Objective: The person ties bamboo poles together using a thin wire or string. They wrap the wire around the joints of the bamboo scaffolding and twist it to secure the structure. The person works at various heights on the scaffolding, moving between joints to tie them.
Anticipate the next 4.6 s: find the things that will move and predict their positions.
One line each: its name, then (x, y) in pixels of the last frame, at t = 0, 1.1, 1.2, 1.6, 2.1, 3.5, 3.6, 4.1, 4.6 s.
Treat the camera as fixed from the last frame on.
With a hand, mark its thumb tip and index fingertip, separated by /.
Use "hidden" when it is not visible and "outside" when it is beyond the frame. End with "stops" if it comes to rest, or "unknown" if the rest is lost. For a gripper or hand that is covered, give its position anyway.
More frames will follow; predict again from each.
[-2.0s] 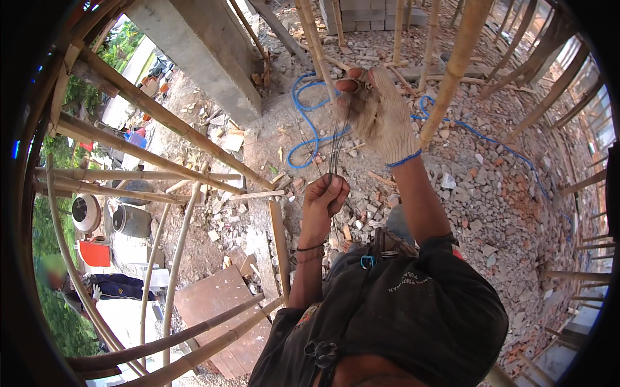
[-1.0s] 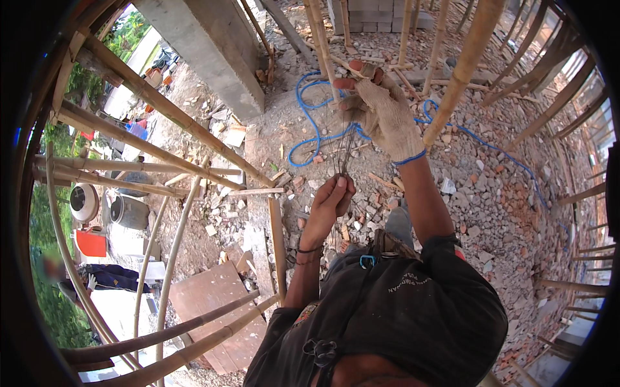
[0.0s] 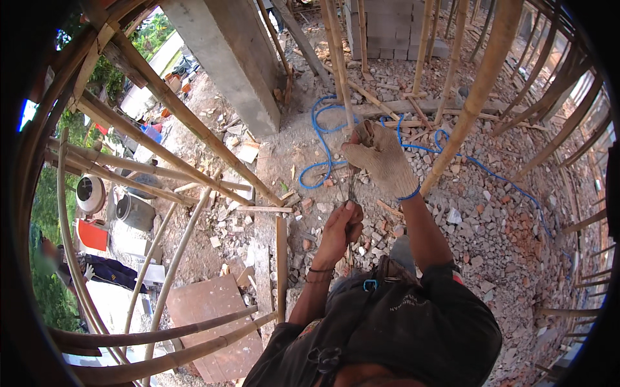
bundle of thin dark tie wire: (352, 182) (351, 189) (350, 188) (351, 181) (337, 190) (345, 205) (349, 203) (343, 198) (349, 203)
left hand: (349, 201)/(354, 218) (350, 205)/(351, 219) (349, 201)/(352, 214) (357, 198)/(358, 214) (342, 200)/(351, 217) (357, 213)/(364, 229) (361, 215)/(364, 229) (349, 221)/(352, 227) (351, 221)/(355, 227)
right hand: (347, 139)/(350, 147) (345, 172)/(359, 163) (346, 173)/(362, 161) (359, 165)/(352, 145) (348, 173)/(337, 155) (357, 193)/(342, 177) (359, 198)/(347, 183) (358, 196)/(350, 185) (346, 203)/(346, 191)

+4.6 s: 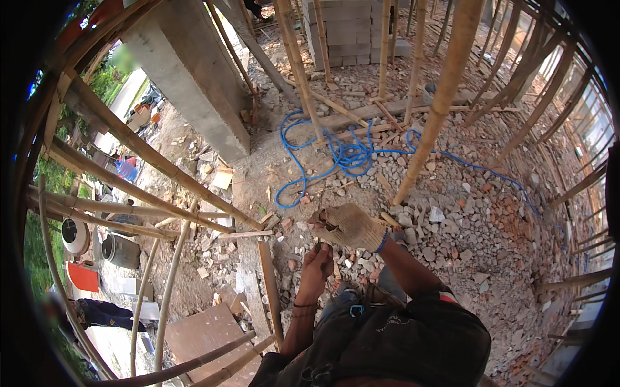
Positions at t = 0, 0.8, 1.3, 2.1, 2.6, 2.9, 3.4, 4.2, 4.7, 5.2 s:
bundle of thin dark tie wire: (319, 230) (314, 224) (312, 218) (318, 230) (319, 235) (303, 236) (306, 238) (309, 240) hidden hidden
left hand: (325, 247)/(329, 253) (322, 243)/(330, 250) (324, 236)/(330, 243) (320, 243)/(323, 253) (318, 246)/(317, 252) (308, 248)/(310, 256) (308, 249)/(311, 257) (310, 251)/(313, 260) (313, 244)/(314, 239) (303, 240)/(301, 236)
right hand: (315, 233)/(314, 220) (340, 241)/(338, 231) (357, 235)/(353, 225) (353, 258)/(355, 245) (352, 252)/(347, 257) (344, 258)/(345, 247) (339, 259)/(344, 254) (337, 264)/(349, 255) (338, 243)/(343, 248) (330, 244)/(336, 236)

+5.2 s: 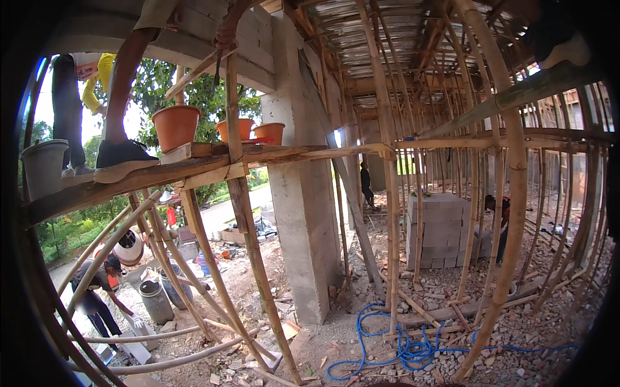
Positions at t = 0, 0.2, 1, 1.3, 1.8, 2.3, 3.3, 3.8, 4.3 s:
bundle of thin dark tie wire: hidden hidden hidden (369, 383) (386, 350) (391, 350) (369, 371) (353, 373) (354, 377)
left hand: outside outside outside outside (363, 380)/outside (350, 383)/outside (325, 381)/(322, 385) outside outside
right hand: outside outside outside (390, 372)/(396, 369) (421, 322)/(425, 314) (453, 309)/(455, 302) outside/(418, 378) (425, 369)/(433, 358) outside/(360, 383)

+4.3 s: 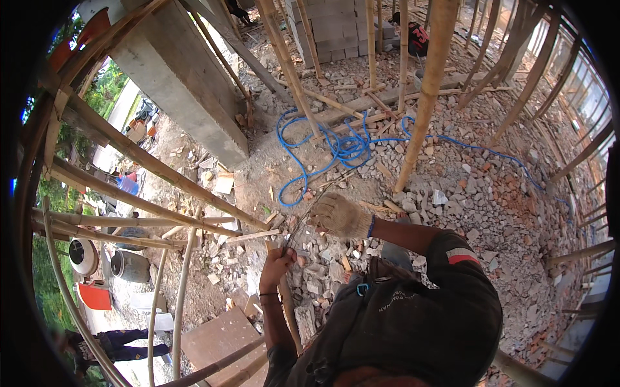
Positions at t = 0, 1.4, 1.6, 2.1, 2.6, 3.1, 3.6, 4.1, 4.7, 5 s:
bundle of thin dark tie wire: (303, 217) (288, 230) (299, 236) (305, 224) (314, 236) (311, 229) (315, 232) (302, 235) (310, 235) (306, 238)
left hand: (293, 249)/(295, 260) (282, 243)/(285, 243) (286, 243)/(290, 238) (290, 242)/(293, 240) (297, 244)/(303, 242) (307, 241)/(313, 245) (305, 252)/(313, 260) (283, 247)/(289, 242) (299, 247)/(302, 251) (291, 256)/(295, 253)
right hand: (320, 228)/(314, 222) (325, 229)/(330, 224) (334, 233)/(339, 243) (333, 227)/(340, 221) (336, 239)/(343, 238) (333, 240)/(337, 225) (339, 235)/(337, 223) (342, 229)/(355, 237) (339, 240)/(345, 232) (341, 250)/(353, 255)

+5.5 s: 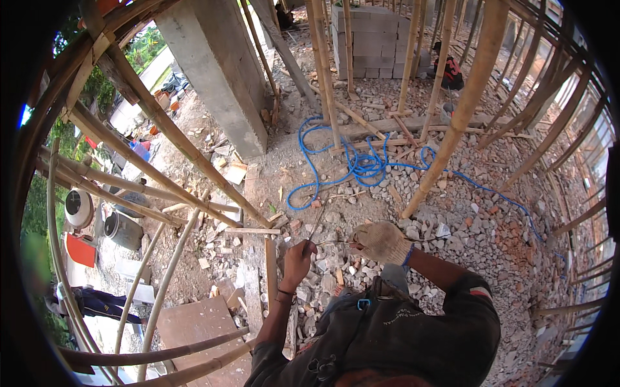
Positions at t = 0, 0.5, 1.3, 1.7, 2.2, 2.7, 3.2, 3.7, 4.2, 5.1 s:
bundle of thin dark tie wire: (315, 232) (317, 236) (317, 234) (323, 235) (319, 235) (310, 240) (324, 232) (309, 232) (298, 240) (258, 286)
left hand: (312, 246)/(312, 251) (308, 248)/(312, 256) (308, 243)/(308, 248) (304, 250)/(312, 260) (301, 244)/(306, 256) (297, 250)/(300, 248) (309, 242)/(315, 254) (304, 240)/(315, 250) (289, 246)/(304, 255) (193, 257)/(208, 261)
right hand: (352, 251)/(358, 243) (356, 246)/(358, 235) (343, 247)/(350, 238) (355, 233)/(353, 225) (354, 233)/(349, 227) (350, 254)/(352, 267) (351, 241)/(351, 230) (346, 241)/(350, 230) (351, 248)/(356, 236) (429, 244)/(435, 245)

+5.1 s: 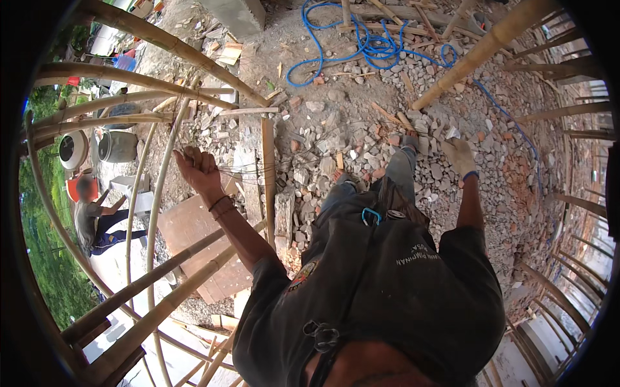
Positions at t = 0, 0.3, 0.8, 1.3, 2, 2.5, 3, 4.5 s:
bundle of thin dark tie wire: (247, 173) (201, 176) (265, 133) (341, 93) (354, 106) (408, 99) (565, 157) hidden
left hand: (173, 152)/(190, 152) (140, 169)/(152, 174) (220, 143)/(231, 153) (312, 98)/(317, 89) (319, 86)/(326, 89) (334, 70)/(344, 73) (377, 85)/(392, 92) (458, 89)/(451, 100)
right hand: (444, 144)/(449, 147) (473, 161)/(471, 167) (455, 120)/(451, 125) (350, 104)/(353, 104) (374, 121)/(380, 125) (462, 145)/(471, 147) (563, 217)/(563, 222) unknown

